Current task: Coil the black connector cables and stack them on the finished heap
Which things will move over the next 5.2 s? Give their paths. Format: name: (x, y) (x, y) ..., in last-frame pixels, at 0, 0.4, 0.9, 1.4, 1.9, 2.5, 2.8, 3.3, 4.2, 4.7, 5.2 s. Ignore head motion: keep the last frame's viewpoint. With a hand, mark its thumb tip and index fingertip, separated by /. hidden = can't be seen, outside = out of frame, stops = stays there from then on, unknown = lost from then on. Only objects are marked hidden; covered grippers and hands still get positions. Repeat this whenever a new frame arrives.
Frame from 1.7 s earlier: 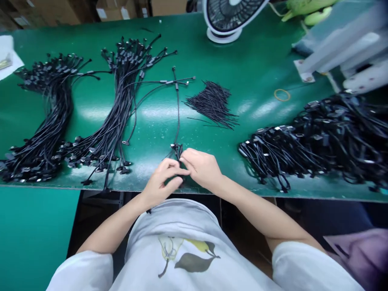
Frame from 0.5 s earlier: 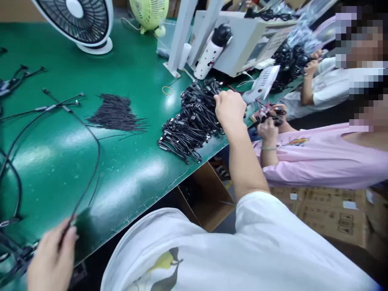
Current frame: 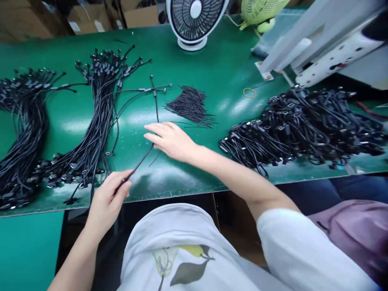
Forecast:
black connector cable: (152, 147) (109, 90) (148, 172) (135, 156) (145, 169) (153, 172) (156, 178) (162, 182) (161, 171) (145, 168) (141, 166)
left hand: (126, 182)/(130, 172) (84, 193)/(88, 196) (144, 186)/(152, 186) (100, 174)/(108, 177) (141, 170)/(147, 173) (149, 176)/(150, 191) (158, 182)/(162, 188) (166, 186)/(170, 195) (165, 171)/(167, 178) (149, 177)/(151, 184) (145, 170)/(149, 169)
right hand: (163, 137)/(159, 131) (149, 17)/(148, 26) (159, 169)/(166, 164) (192, 141)/(186, 141) (160, 191)/(168, 191) (157, 158)/(159, 162) (155, 154)/(153, 162) (157, 145)/(153, 163) (157, 135)/(156, 151) (156, 150)/(155, 155) (158, 162)/(159, 162)

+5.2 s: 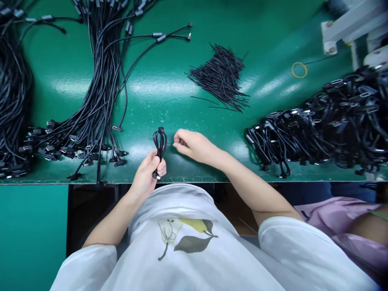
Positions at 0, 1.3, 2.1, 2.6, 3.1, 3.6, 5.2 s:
black connector cable: (159, 150) (175, 163) (170, 162) (176, 154) (177, 147) (181, 143) hidden
black twist tie: (174, 144) hidden (172, 164) (178, 159) hidden hidden hidden
left hand: (163, 156)/(166, 153) (177, 167)/(175, 170) (161, 151)/(178, 153) (179, 164)/(176, 146) (186, 152)/(179, 139) (184, 143)/(181, 135) (57, 143)/(55, 134)
right hand: (174, 146)/(174, 145) (177, 169)/(181, 170) (177, 160)/(179, 165) (181, 156)/(183, 163) (177, 159)/(176, 149) (193, 153)/(184, 139) (198, 125)/(188, 118)

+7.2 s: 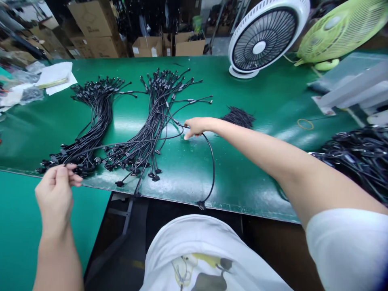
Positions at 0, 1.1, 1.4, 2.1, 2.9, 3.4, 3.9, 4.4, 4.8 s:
black connector cable: (179, 133) (229, 136) (208, 120) (193, 148) (208, 167) (206, 171) (212, 186) (220, 193) (218, 188)
left hand: (68, 168)/(73, 169) (150, 159)/(152, 165) (168, 155)/(173, 158) (163, 151)/(172, 154) (204, 171)/(208, 176) (199, 173)/(199, 184) (215, 203)/(208, 205) (223, 196)/(223, 207) (219, 187)/(221, 200)
right hand: (185, 138)/(187, 131) (294, 124)/(294, 132) unknown

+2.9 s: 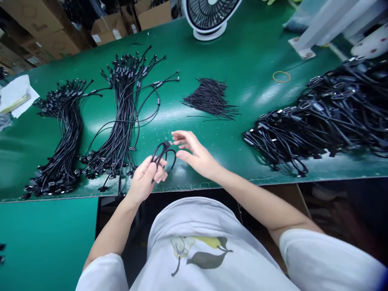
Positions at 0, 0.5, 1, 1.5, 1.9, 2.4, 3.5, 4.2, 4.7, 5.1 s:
black connector cable: (164, 158) (168, 160) (179, 173) (182, 179) (183, 174) (166, 157) (185, 170) (174, 147) (173, 145) (184, 153)
black twist tie: hidden hidden hidden hidden hidden hidden hidden hidden (189, 134) (185, 141)
left hand: (158, 163)/(166, 166) (159, 164)/(165, 175) (187, 187)/(183, 190) (186, 181)/(190, 190) (184, 172)/(190, 183) (166, 153)/(169, 159) (186, 168)/(183, 178) (172, 145)/(175, 154) (172, 146)/(178, 146) (177, 161)/(181, 164)
right hand: (172, 156)/(167, 154) (176, 148)/(175, 159) (174, 159)/(174, 162) (177, 141)/(174, 159) (178, 135)/(178, 153) (173, 179)/(172, 154) (190, 168)/(192, 171) (224, 83)/(229, 86) (194, 126)/(194, 129) (178, 166)/(177, 164)

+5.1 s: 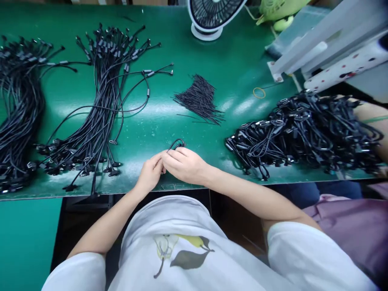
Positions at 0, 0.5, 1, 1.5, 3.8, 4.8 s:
black connector cable: (173, 152) (159, 182) (159, 163) (167, 160) hidden hidden
black twist tie: (174, 140) (168, 150) (161, 161) (168, 160) hidden hidden
left hand: (165, 159)/(167, 163) (171, 176)/(164, 181) (160, 164)/(163, 163) (163, 169)/(173, 175) (90, 147)/(94, 138) (107, 160)/(118, 139)
right hand: (166, 166)/(164, 163) (170, 177)/(172, 179) (166, 159)/(170, 166) (170, 160)/(174, 168) (214, 129)/(208, 121) unknown

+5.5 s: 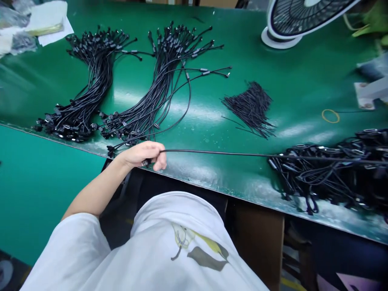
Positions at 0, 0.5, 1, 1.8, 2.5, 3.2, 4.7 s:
black connector cable: (242, 154) (220, 157) (195, 129) (196, 150) (207, 151) (206, 165) (228, 160)
left hand: (162, 150)/(159, 163) (213, 162)/(214, 169) (159, 125)/(169, 127) (201, 145)/(201, 150) (198, 149)/(191, 167) (211, 175)/(208, 179) (224, 161)/(220, 173)

